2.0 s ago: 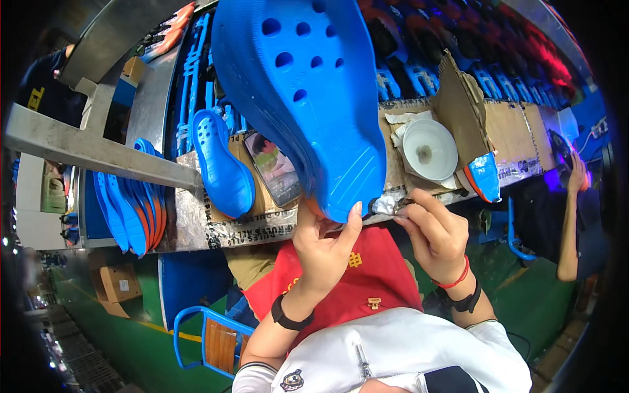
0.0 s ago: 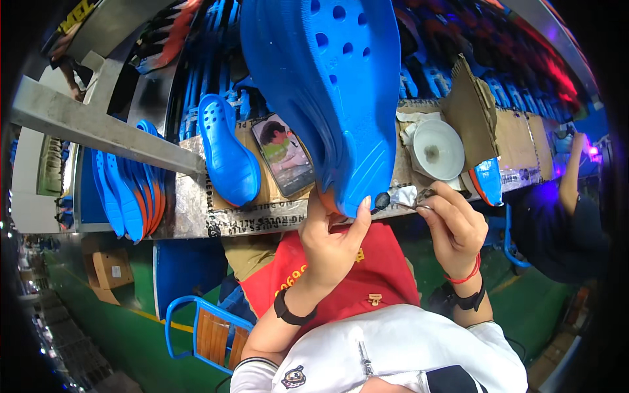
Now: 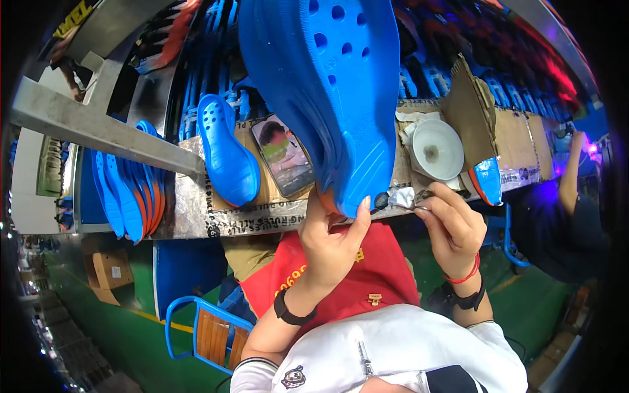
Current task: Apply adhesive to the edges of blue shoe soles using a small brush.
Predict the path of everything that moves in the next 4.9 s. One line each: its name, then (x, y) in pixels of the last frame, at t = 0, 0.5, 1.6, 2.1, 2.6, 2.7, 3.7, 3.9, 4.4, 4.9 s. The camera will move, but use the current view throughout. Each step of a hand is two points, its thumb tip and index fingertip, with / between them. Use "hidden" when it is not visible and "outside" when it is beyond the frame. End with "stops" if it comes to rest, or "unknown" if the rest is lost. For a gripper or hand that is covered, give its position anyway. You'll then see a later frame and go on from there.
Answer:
small brush with white pad tip: (405, 197) (403, 200) (441, 172) (423, 148) (437, 159) (439, 162) (409, 197) (413, 196) (404, 209) (440, 183)
blue shoe sole: hidden hidden (356, 145) (346, 149) (320, 115) (317, 109) (362, 105) (355, 105) (365, 108) (374, 83)
left hand: (366, 206)/(338, 175) (371, 205)/(347, 182) outside (347, 189)/(330, 169) (362, 198)/(339, 159) (361, 197)/(337, 160) (377, 209)/(353, 168) (377, 209)/(351, 168) (377, 210)/(355, 169) (383, 203)/(341, 156)
right hand: (420, 210)/(428, 201) (417, 214)/(425, 206) (452, 185)/(459, 182) (432, 155)/(435, 152) (446, 167)/(450, 161) (448, 176)/(453, 170) (420, 209)/(429, 203) (425, 208)/(435, 202) (416, 221)/(425, 214) (453, 198)/(461, 193)

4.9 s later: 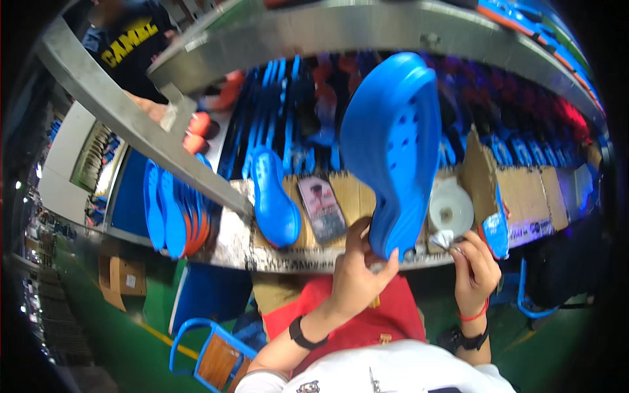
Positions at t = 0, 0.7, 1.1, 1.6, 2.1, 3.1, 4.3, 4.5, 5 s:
small brush with white pad tip: (445, 239) (462, 242) (444, 242) (433, 247) (429, 249) (445, 218) (444, 217) (450, 218) (409, 257)
blue shoe sole: (398, 157) outside outside hidden hidden hidden hidden hidden hidden
blue shoe sole: (273, 199) (273, 199) (273, 199) (273, 199) (273, 199) (273, 199) (261, 200) (301, 192) (351, 164)
stack of blue and orange soles: (180, 211) (180, 211) (180, 211) (190, 215) (192, 251) (382, 212) (394, 268) stops
left hand: (397, 254)/(368, 215) outside (182, 259)/(175, 259) (175, 239)/(190, 241) (199, 289)/(204, 279) (378, 265)/(372, 246) (264, 246)/(261, 224) (320, 256)/(309, 225) (374, 260)/(359, 240)
right hand: (455, 251)/(461, 246) (469, 254)/(476, 251) (456, 251)/(459, 248) (448, 255)/(451, 251) (441, 258)/(446, 255) (451, 228)/(453, 224) (447, 222)/(451, 220) (458, 225)/(461, 221) (418, 269)/(425, 263)

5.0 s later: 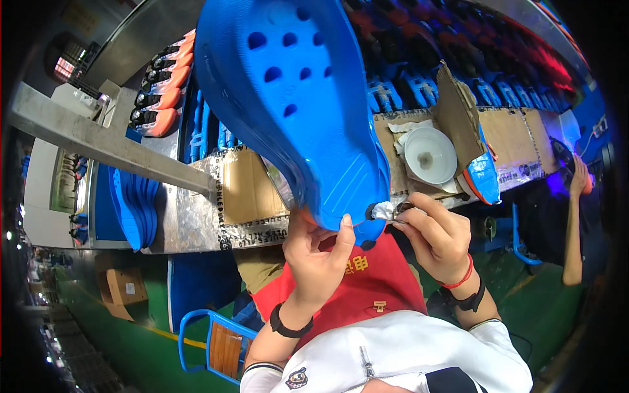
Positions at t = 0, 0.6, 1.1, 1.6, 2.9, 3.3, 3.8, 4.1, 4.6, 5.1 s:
small brush with white pad tip: (388, 210) (387, 202) (383, 205) (378, 210) (448, 182) (427, 161) (417, 162) (425, 164) (393, 212) (389, 213)
blue shoe sole: (305, 113) (306, 119) (321, 117) (317, 121) outside hidden hidden hidden hidden hidden
blue shoe sole: (347, 164) (347, 164) (347, 164) (347, 164) (347, 164) (347, 164) (336, 168) (308, 142) (330, 113) (348, 120)
left hand: (347, 219)/(325, 198) (346, 220)/(324, 199) (347, 220)/(332, 206) (346, 221)/(327, 197) outside (329, 196)/(295, 166) (315, 217)/(316, 218) (346, 218)/(317, 180) (361, 214)/(327, 175) (363, 217)/(332, 178)
right hand: (401, 223)/(408, 216) (401, 215)/(407, 205) (398, 216)/(405, 206) (396, 220)/(400, 210) (457, 195)/(466, 191) (437, 172)/(441, 165) (423, 163)/(425, 162) (433, 170)/(437, 164) (408, 224)/(415, 215) (403, 223)/(409, 214)

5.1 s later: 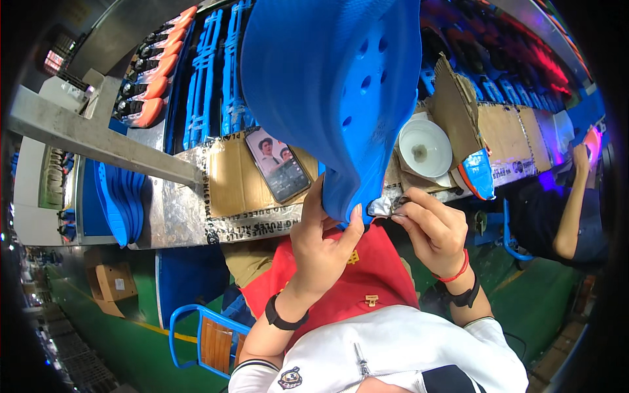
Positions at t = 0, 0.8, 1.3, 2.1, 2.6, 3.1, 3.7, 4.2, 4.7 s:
small brush with white pad tip: (384, 206) (386, 210) (387, 205) (476, 190) (462, 181) (459, 179) (452, 178) (449, 178) (446, 180)
blue shoe sole: (344, 108) (344, 110) (349, 104) outside hidden hidden hidden hidden hidden
left hand: (358, 211)/(326, 170) (360, 212)/(328, 171) (360, 211)/(330, 171) (370, 12)/outside (566, 306)/(552, 308) unknown
right hand: (399, 217)/(406, 208) (401, 220)/(409, 212) (400, 216)/(409, 210) (480, 203)/(489, 201) (471, 201)/(476, 197) (470, 196)/(474, 188) (465, 192)/(469, 185) (459, 192)/(464, 189) (456, 193)/(461, 188)

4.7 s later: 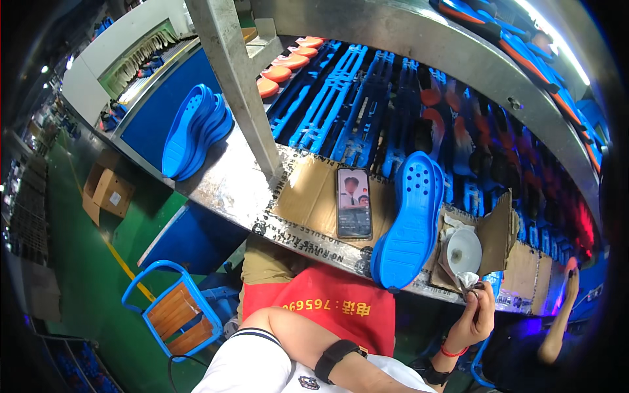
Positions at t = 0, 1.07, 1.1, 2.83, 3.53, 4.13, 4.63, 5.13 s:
small brush with white pad tip: (469, 281) (465, 276) (464, 276) (450, 273) (449, 271) (455, 265) (457, 251) (452, 255)
right hand: (471, 294)/(477, 291) (467, 290)/(472, 286) (467, 290)/(472, 286) (454, 286)/(462, 282) (452, 284)/(461, 280) (457, 277)/(465, 274) (459, 257)/(464, 257) (456, 260)/(459, 259)

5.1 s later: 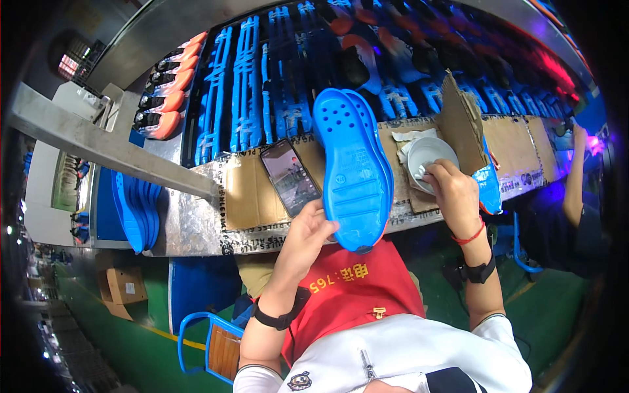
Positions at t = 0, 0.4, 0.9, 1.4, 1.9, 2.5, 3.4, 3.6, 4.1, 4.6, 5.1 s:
small brush with white pad tip: (421, 173) (424, 183) (383, 219) (389, 219) (392, 212) (420, 199) (402, 214) (398, 211) (396, 204) (416, 190) (426, 167)
stack of blue soles: (137, 211) (137, 211) (137, 211) (137, 211) (137, 211) (137, 211) (141, 196) (142, 199) (199, 259) (222, 195) (218, 200)
blue shoe sole: (350, 172) (315, 137) (319, 124) (327, 132) (337, 107) hidden hidden hidden hidden hidden hidden
left hand: (339, 223)/(335, 200) (343, 221)/(316, 181) (351, 229)/(319, 192) (356, 234)/(326, 195) (359, 227)/(330, 191) outside (137, 227)/(147, 225) (153, 223)/(158, 217) (221, 310)/(216, 285) (227, 237)/(221, 225) (189, 233)/(187, 237)
right hand: (428, 176)/(431, 174) (435, 197)/(439, 190) (395, 233)/(402, 225) (402, 230)/(408, 222) (405, 225)/(411, 217) (438, 211)/(448, 207) (413, 225)/(419, 218) (411, 223)/(419, 216) (408, 214)/(414, 207) (428, 201)/(431, 195) (434, 176)/(437, 172)

